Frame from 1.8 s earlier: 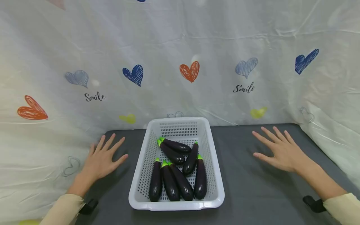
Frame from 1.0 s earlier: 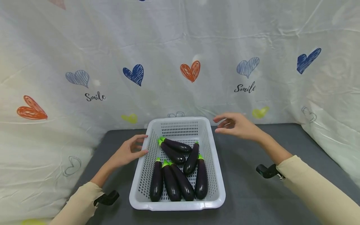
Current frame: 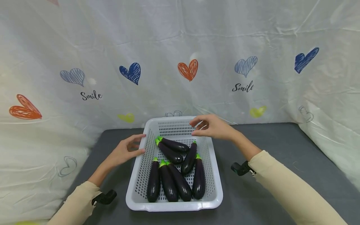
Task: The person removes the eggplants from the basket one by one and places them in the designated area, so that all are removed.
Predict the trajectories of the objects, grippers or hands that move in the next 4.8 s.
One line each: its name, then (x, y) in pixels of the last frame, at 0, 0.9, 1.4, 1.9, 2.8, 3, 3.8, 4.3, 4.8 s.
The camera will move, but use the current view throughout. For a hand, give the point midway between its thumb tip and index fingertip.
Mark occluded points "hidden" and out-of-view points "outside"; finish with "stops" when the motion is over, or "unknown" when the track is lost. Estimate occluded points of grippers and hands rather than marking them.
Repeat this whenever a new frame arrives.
dark purple eggplant with green stem: (174, 145) (174, 145) (174, 145) (174, 145) (174, 147) (174, 143) (171, 130) (173, 121) (179, 116)
right hand: (190, 130) (166, 128) (165, 129) (163, 138) (166, 143) (166, 141) (162, 126) (164, 116) (170, 110)

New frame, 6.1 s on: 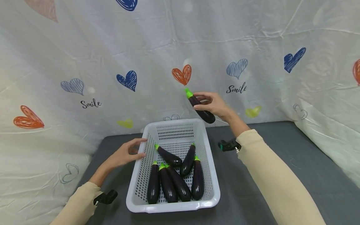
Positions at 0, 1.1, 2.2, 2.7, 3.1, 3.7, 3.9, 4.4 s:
dark purple eggplant with green stem: (200, 108) (220, 116) (227, 128) (228, 130) (227, 133) (226, 137) (227, 140) (220, 140)
right hand: (193, 101) (215, 112) (223, 128) (224, 132) (222, 135) (222, 140) (223, 143) (226, 145)

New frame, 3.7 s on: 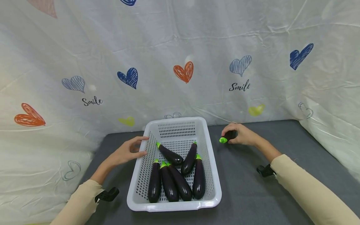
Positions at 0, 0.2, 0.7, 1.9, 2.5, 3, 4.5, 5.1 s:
dark purple eggplant with green stem: (229, 136) (230, 139) (222, 139) (213, 139) (215, 139) (224, 139) hidden (223, 139)
right hand: (224, 139) (226, 142) (229, 144) (214, 127) (212, 130) (220, 130) (169, 125) (160, 137)

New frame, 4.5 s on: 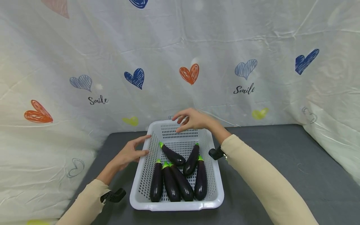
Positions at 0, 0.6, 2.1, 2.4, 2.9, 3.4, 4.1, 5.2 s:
dark purple eggplant with green stem: (173, 155) (173, 155) (173, 155) (174, 156) (173, 153) (172, 144) (178, 126) (201, 114)
right hand: (173, 126) (164, 137) (161, 144) (159, 147) (158, 143) (158, 132) (167, 113) (200, 99)

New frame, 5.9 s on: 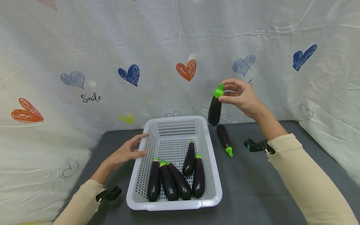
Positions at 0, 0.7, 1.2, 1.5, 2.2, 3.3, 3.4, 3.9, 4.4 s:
dark purple eggplant with green stem: (215, 107) (231, 112) (239, 118) (241, 123) (240, 129) (243, 134) (241, 135) (230, 139) (230, 139)
right hand: (220, 93) (235, 101) (243, 110) (245, 116) (245, 126) (247, 139) (246, 140) (246, 141) (239, 131)

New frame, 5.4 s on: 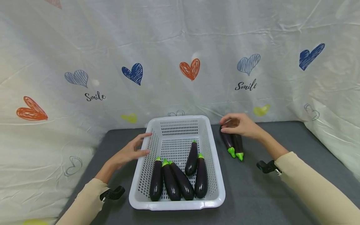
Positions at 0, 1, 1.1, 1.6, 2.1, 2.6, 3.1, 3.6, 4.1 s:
right hand: (222, 127) (196, 136) (194, 138) (185, 145) (182, 146) (182, 152) (179, 153) (182, 157) (180, 153)

